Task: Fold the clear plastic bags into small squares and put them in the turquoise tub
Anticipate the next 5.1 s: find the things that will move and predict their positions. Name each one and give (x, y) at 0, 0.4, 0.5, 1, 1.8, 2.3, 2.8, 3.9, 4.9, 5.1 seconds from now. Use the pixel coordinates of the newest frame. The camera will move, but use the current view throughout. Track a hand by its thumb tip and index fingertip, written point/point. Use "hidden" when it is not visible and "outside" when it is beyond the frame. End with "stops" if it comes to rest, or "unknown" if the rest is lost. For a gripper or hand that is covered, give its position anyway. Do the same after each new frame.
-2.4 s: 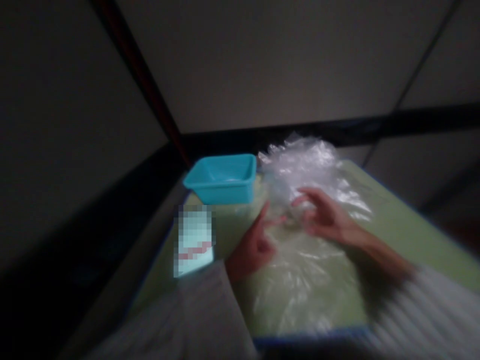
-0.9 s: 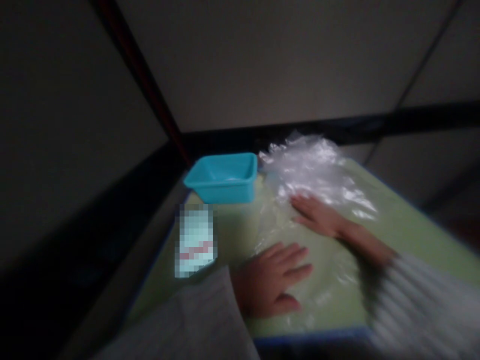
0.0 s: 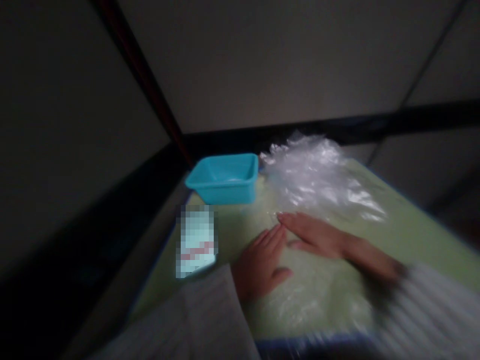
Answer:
clear plastic bag: (309, 272) (310, 276) (311, 276) (309, 271) (308, 262) (313, 261) (313, 262) (311, 247) (316, 263) (315, 265)
left hand: (291, 276)/(290, 238) (292, 284)/(290, 240) (292, 284)/(290, 240) (293, 273)/(290, 236) (290, 287)/(287, 235) (305, 298)/(307, 253) (310, 319)/(313, 263) (290, 261)/(297, 257) (268, 225)/(282, 224) (266, 225)/(257, 203)

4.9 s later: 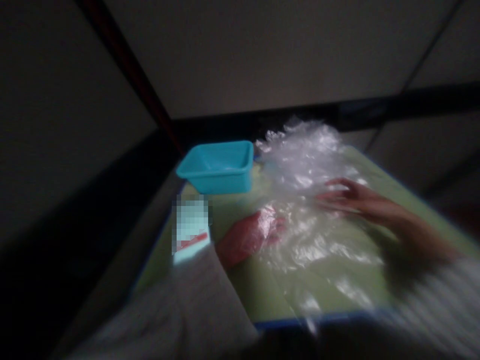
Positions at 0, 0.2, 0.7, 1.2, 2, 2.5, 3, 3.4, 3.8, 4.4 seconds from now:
clear plastic bag: (311, 250) (311, 251) (313, 255) (315, 260) (312, 261) (314, 259) stops
left hand: (264, 214)/(278, 212) (262, 214)/(253, 192) (262, 224)/(266, 224) (264, 233)/(263, 234) (280, 254)/(285, 224) (282, 255)/(286, 224) (277, 243)/(280, 227) (275, 242)/(280, 231) stops
right hand: (334, 202)/(328, 188) (329, 199)/(329, 184) (325, 202)/(329, 187) (330, 195)/(324, 191) (305, 249)/(290, 211) (319, 208)/(308, 195) (326, 201)/(329, 206) (324, 204)/(327, 208) (319, 204)/(318, 211) (311, 205)/(312, 210)

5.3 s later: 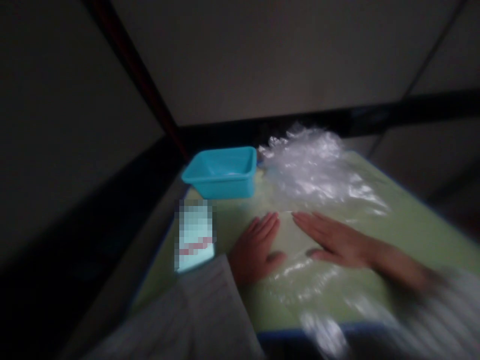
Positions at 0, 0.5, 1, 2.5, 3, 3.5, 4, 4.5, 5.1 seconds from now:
clear plastic bag: (317, 268) (318, 267) (316, 266) (309, 246) (310, 235) (309, 234) (310, 232) (308, 232) (306, 232)
left hand: (283, 258)/(282, 224) (260, 225)/(264, 219) (263, 227)/(268, 225) (287, 258)/(292, 261) (292, 284)/(296, 250) (287, 261)/(292, 242) (289, 260)/(295, 242) (286, 259)/(294, 237) (267, 263)/(279, 238)
right hand: (312, 260)/(297, 222) (320, 216)/(325, 223) (320, 222)/(323, 227) (333, 296)/(337, 303) (322, 252)/(316, 254) (315, 242)/(304, 228) (316, 222)/(311, 212) (308, 236)/(313, 239) (309, 232)/(312, 234)

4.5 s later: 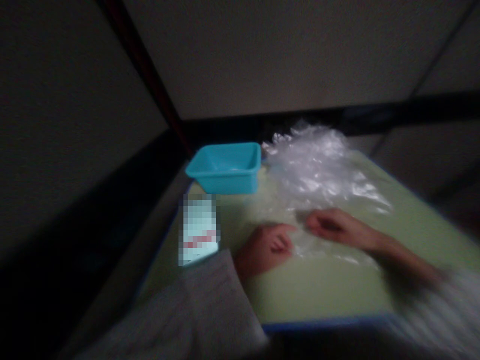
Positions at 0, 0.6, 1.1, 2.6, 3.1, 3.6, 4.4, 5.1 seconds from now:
clear plastic bag: (311, 228) (309, 228) (310, 230) (308, 233) (311, 233) (309, 232) (311, 255) (324, 284)
left hand: (288, 254)/(296, 233) (270, 257)/(282, 234) (290, 252)/(297, 244) (317, 303)/(319, 254) (316, 306)/(319, 257) (293, 254)/(296, 243) (304, 280)/(310, 271) (316, 307)/(325, 288)
right hand: (311, 231)/(316, 235) (312, 228)/(315, 230) (315, 213)/(315, 215) (310, 217)/(312, 220) (309, 221)/(309, 223) (312, 220)/(300, 214) (313, 232)/(297, 225) (309, 251)/(290, 244)

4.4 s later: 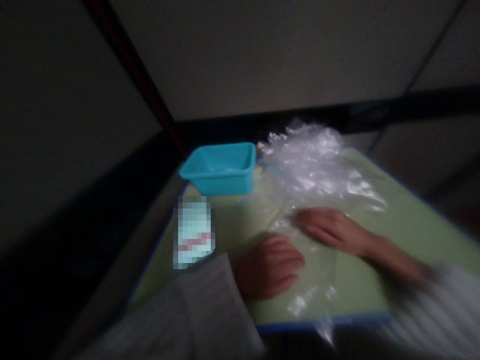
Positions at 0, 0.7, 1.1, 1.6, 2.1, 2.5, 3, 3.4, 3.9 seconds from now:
clear plastic bag: (306, 255) (319, 284) (319, 281) (320, 279) (323, 279) (320, 280) (320, 276) stops
left hand: (299, 280)/(306, 271) (310, 307)/(320, 288) (270, 233)/(275, 218) (271, 234)/(276, 213) (271, 232)/(276, 211) (272, 236)/(276, 215) (272, 234)/(278, 216) (265, 228)/(269, 214) (282, 246)/(286, 220)
right hand: (308, 232)/(293, 225) (304, 251)/(285, 245) (307, 227)/(296, 224) (309, 226)/(298, 224) (310, 226)/(300, 222) (311, 228)/(302, 225) (314, 227)/(303, 223) (311, 230)/(297, 219) (307, 230)/(293, 222)

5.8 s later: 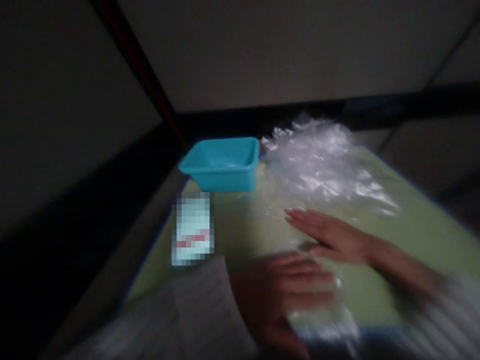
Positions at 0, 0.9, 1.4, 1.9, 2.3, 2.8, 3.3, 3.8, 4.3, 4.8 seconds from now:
clear plastic bag: (311, 275) (304, 268) (306, 270) (305, 270) (307, 272) (303, 265) (298, 268) (302, 233) (301, 227) (298, 228)
left hand: (316, 349)/(333, 295) (283, 247)/(281, 217) unknown
right hand: (310, 254)/(290, 220) (310, 233)/(296, 206) (326, 224)/(317, 245) (328, 237)/(333, 263) (316, 250)/(326, 275) outside (328, 316)/(330, 327) (330, 238)/(314, 231) (325, 243)/(317, 214) (323, 238)/(315, 211)

